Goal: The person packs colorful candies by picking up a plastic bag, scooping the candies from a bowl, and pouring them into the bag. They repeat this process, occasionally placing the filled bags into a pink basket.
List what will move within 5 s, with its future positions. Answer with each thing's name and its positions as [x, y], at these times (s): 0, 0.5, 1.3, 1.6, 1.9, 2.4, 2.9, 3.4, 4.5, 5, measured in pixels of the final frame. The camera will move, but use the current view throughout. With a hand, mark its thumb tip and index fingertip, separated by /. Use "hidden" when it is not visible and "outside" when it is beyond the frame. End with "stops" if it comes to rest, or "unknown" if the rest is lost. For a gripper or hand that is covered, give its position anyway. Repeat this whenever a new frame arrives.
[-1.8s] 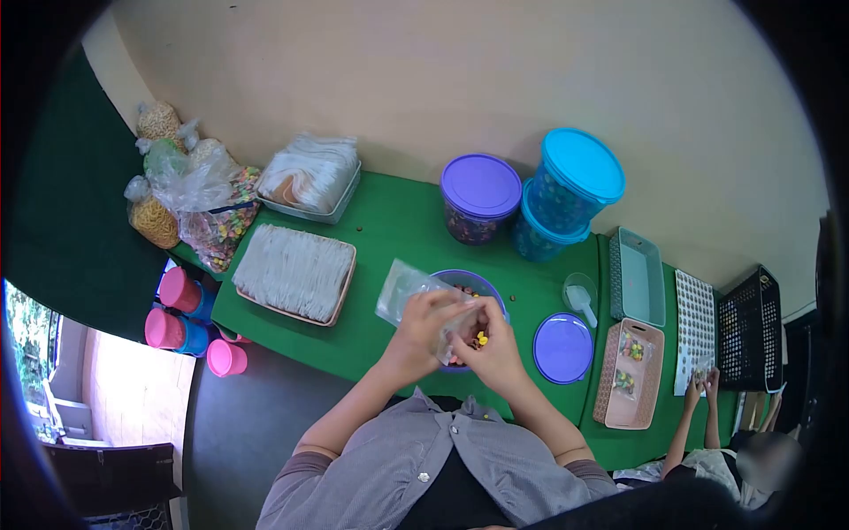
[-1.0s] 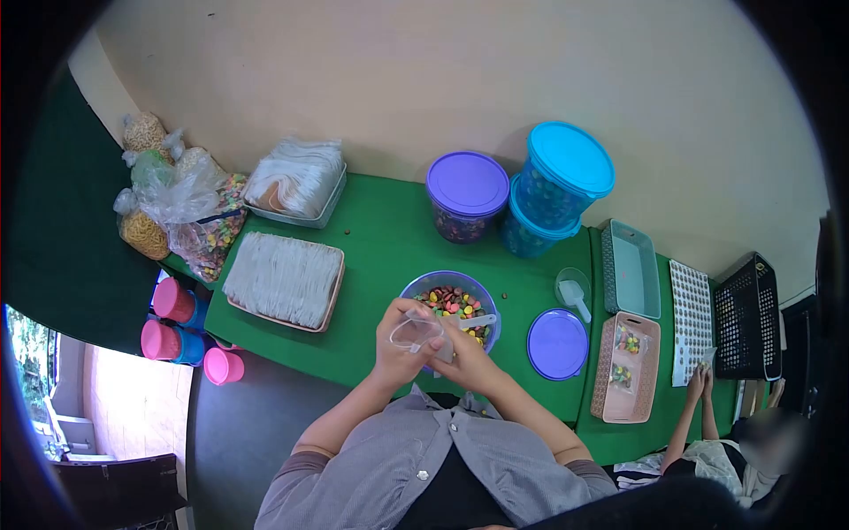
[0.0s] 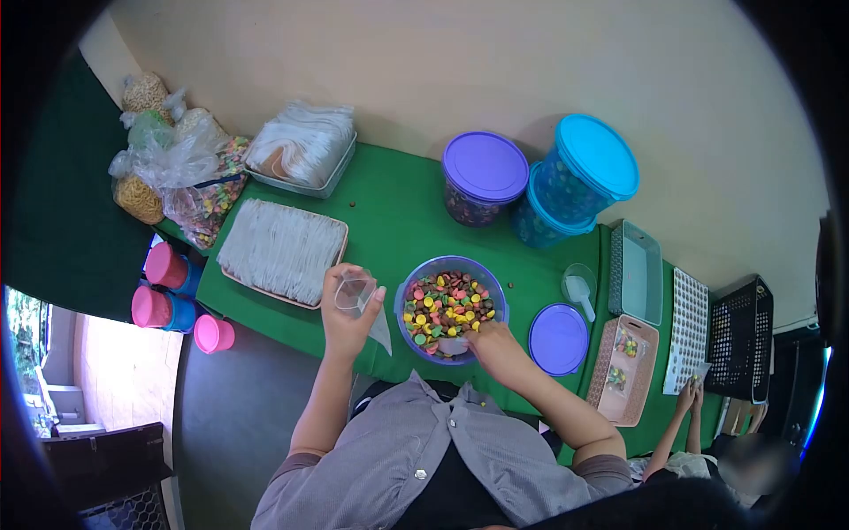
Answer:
clear plastic zip bag: [362, 305] [364, 305] [369, 304] [362, 304] [366, 304] [370, 306] [433, 317] [435, 317] [380, 296] [379, 297]
translucent plastic scoop: [458, 346] [472, 316] [460, 306] [451, 304] [448, 308] [460, 302] [475, 314] [477, 303] [463, 284] [460, 284]
left hand: [382, 292]/[358, 271] [384, 292]/[362, 272] [384, 291]/[364, 271] [376, 290]/[356, 272] [382, 292]/[362, 274] [390, 304]/[375, 277] [448, 335]/[443, 293] [455, 341]/[437, 292] [401, 295]/[383, 274] [399, 297]/[378, 274]
right hand: [469, 349]/[468, 338] [486, 331]/[482, 308] [460, 297]/[462, 298] [467, 296]/[468, 298] [456, 297]/[454, 297] [490, 295]/[486, 297] [476, 309]/[485, 293] [478, 292]/[486, 270] [475, 285]/[472, 281] [488, 273]/[483, 274]

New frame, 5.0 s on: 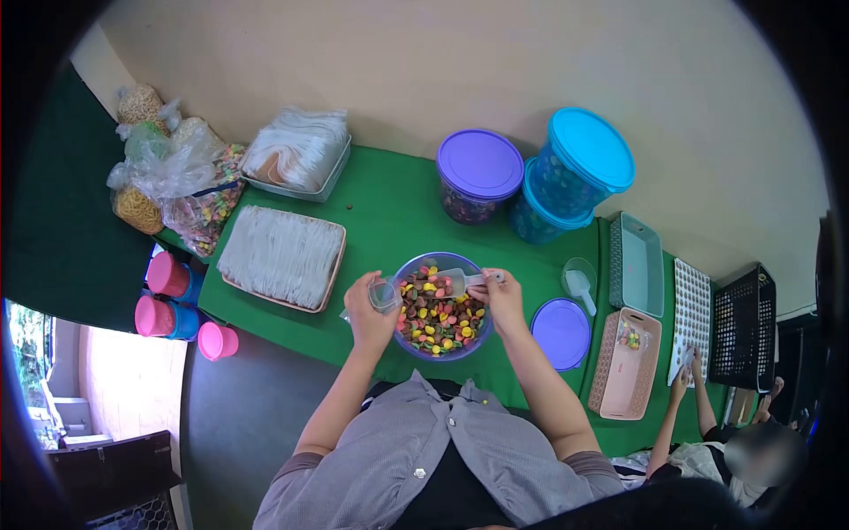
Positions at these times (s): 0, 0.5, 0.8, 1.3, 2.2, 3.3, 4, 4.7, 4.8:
clear plastic zip bag: [377, 298] [390, 309] [400, 311] [421, 303] [468, 336] [595, 383] [630, 378] [617, 380] [617, 380]
translucent plastic scoop: [458, 282] [467, 293] [477, 296] [490, 299] hidden [494, 325] stops
purple bowl of colorful candies: [442, 306] [442, 306] [442, 306] [442, 306] [442, 306] [442, 306] [442, 306] [488, 317] [488, 313]
left hand: [397, 297]/[376, 275] [427, 317]/[423, 278] [439, 329]/[439, 290] [443, 311]/[407, 270] [469, 315]/[468, 311] [600, 378]/[604, 369] [476, 280]/[480, 274] [434, 304]/[435, 294] [417, 303]/[412, 287]
right hand: [486, 271]/[481, 272] [494, 274]/[490, 269] [496, 264]/[493, 260] [524, 297]/[526, 279] [482, 323]/[477, 318] [622, 376]/[632, 368] [653, 387]/[648, 380] [547, 312]/[567, 299] [544, 310]/[566, 296]

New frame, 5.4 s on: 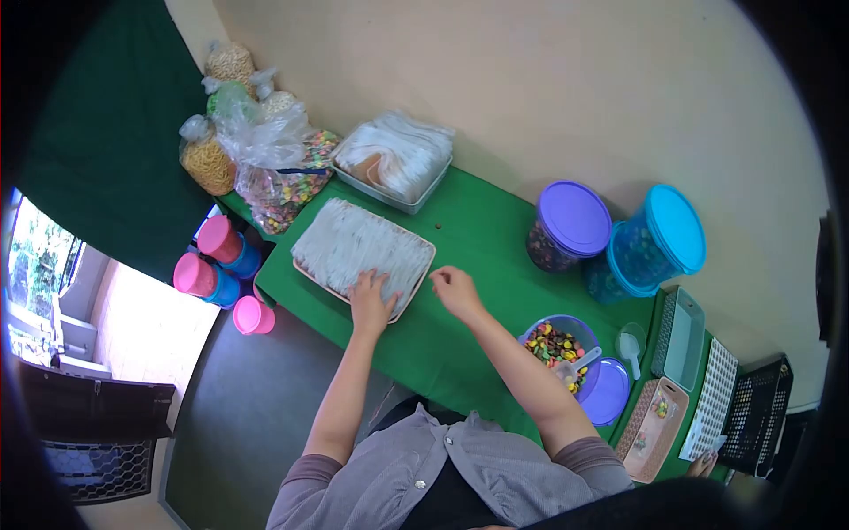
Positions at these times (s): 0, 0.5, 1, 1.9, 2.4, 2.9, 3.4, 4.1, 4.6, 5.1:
clear plastic zip bag: hidden hidden [428, 303] [615, 384] [630, 429] [610, 390] [604, 390] [511, 350] [506, 365] [505, 365]
translucent plastic scoop: [572, 367] [572, 367] [572, 367] [572, 367] [572, 367] [572, 367] [596, 370] [587, 344] [565, 349] [554, 365]
left hand: [399, 295]/[385, 276] [388, 294]/[384, 275] [394, 282]/[391, 264] [600, 429]/[647, 411] [621, 441]/[645, 426] [633, 387]/[621, 357] [602, 386]/[591, 359] [530, 350]/[528, 324] [529, 365]/[521, 340] [528, 365]/[519, 341]
right hand: [434, 277]/[432, 276] [411, 276]/[414, 285] [440, 313]/[443, 321] [611, 423]/[649, 382] [638, 442]/[667, 408] [595, 411]/[627, 372] [597, 379]/[587, 378] [596, 362]/[598, 358] [571, 370]/[574, 362] [561, 363]/[564, 364]

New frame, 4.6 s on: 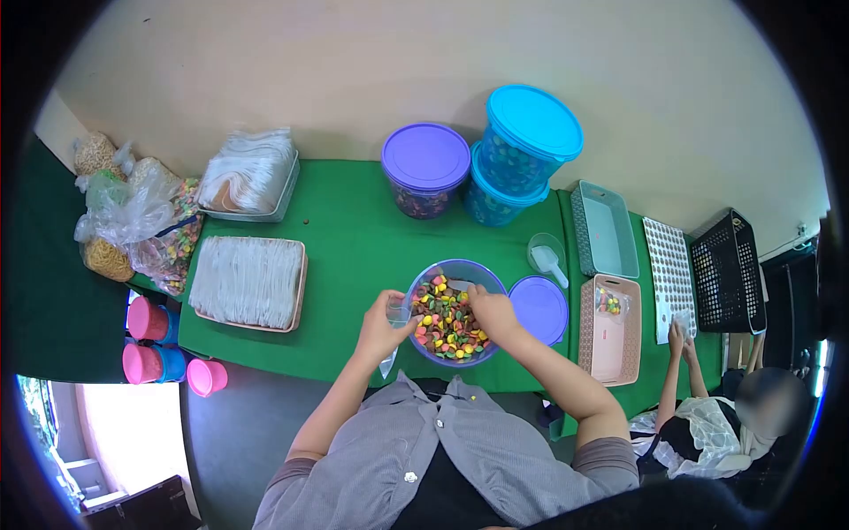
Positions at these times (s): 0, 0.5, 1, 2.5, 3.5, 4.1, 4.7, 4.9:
clear plastic zip bag: [394, 329] [393, 329] [386, 330] [441, 322] [393, 284] [406, 309] [455, 319] [426, 302]
translucent plastic scoop: [462, 288] [461, 308] [466, 305] [488, 317] [461, 312] [489, 310] [522, 312] [501, 304]
left hand: [417, 320]/[400, 299] [416, 320]/[399, 300] [411, 318]/[394, 299] [478, 347]/[474, 302] [413, 286]/[398, 266] [433, 320]/[431, 290] [466, 338]/[452, 288] [448, 312]/[411, 272]
right hand: [476, 307]/[475, 298] [463, 304]/[470, 302] [473, 292]/[466, 295] [513, 307]/[516, 293] [477, 301]/[473, 303] [536, 298]/[529, 295] [570, 305]/[563, 297] [546, 296]/[536, 294]

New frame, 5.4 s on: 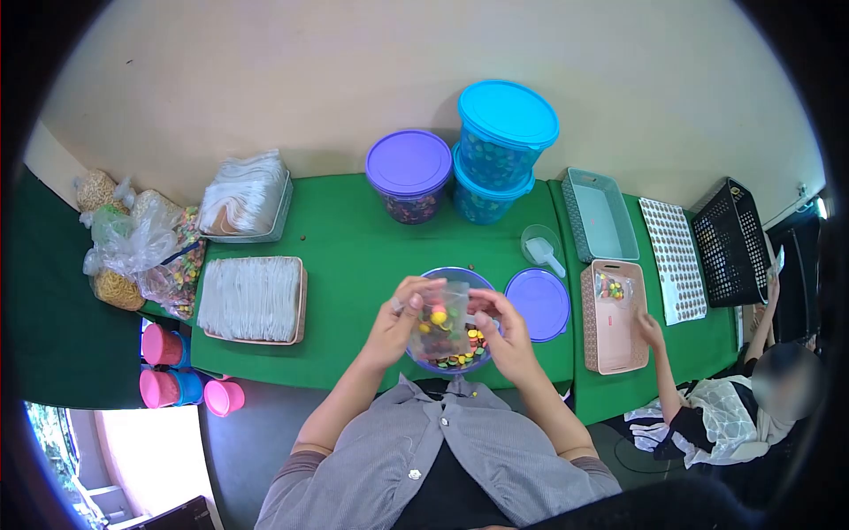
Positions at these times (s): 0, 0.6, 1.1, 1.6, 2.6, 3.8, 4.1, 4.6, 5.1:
clear plastic zip bag: [440, 321] [457, 342] [496, 367] [566, 331] [608, 330] stops
clear plastic zip bag: hidden hidden hidden hidden hidden [343, 277] [399, 274] [438, 300] [476, 314]
bunch of empty clear zip bags: hidden hidden hidden hidden hidden [298, 270] [313, 281] [272, 293] [278, 306]
left hand: [422, 298]/[439, 284] [453, 323]/[459, 318] [491, 329]/[498, 329] [583, 342]/[580, 316] [301, 315]/[284, 298] [320, 317]/[309, 314] [294, 298]/[288, 289] [280, 297]/[240, 290] [471, 318]/[463, 300]
right hand: [474, 311]/[476, 303] [465, 327]/[465, 319] [525, 336]/[520, 334] [576, 338]/[597, 311] [625, 328]/[640, 337] [354, 304]/[362, 273] [408, 285]/[420, 251] [448, 319]/[483, 256] [507, 331]/[529, 299]

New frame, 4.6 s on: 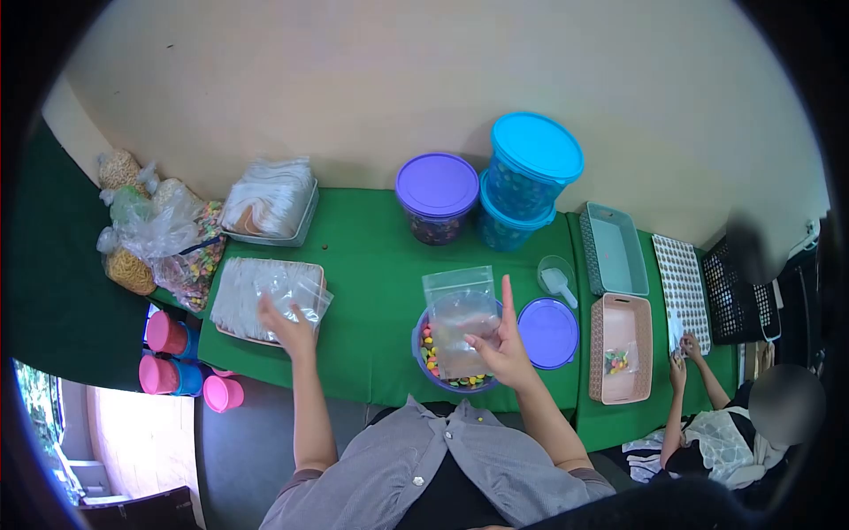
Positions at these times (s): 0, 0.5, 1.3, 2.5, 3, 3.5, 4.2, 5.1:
clear plastic zip bag: [462, 319] [495, 336] [478, 346] [379, 327] [387, 327] [389, 326] [382, 325] [435, 341]
translucent plastic scoop: hidden hidden hidden [473, 317] [469, 351] [458, 352] [464, 345] [499, 326]
left hand: [301, 302]/[262, 290] [491, 339]/[484, 321] [493, 362]/[481, 337] [396, 314]/[380, 301] [407, 318]/[391, 304] [408, 314]/[393, 302] [400, 313]/[383, 300] [468, 361]/[463, 318]
right hand: [470, 338]/[507, 281] [523, 353]/[546, 325] [492, 386]/[535, 317] [487, 341]/[483, 304] [480, 361]/[476, 342] [456, 359]/[451, 348] [479, 333]/[473, 336] [546, 313]/[540, 305]

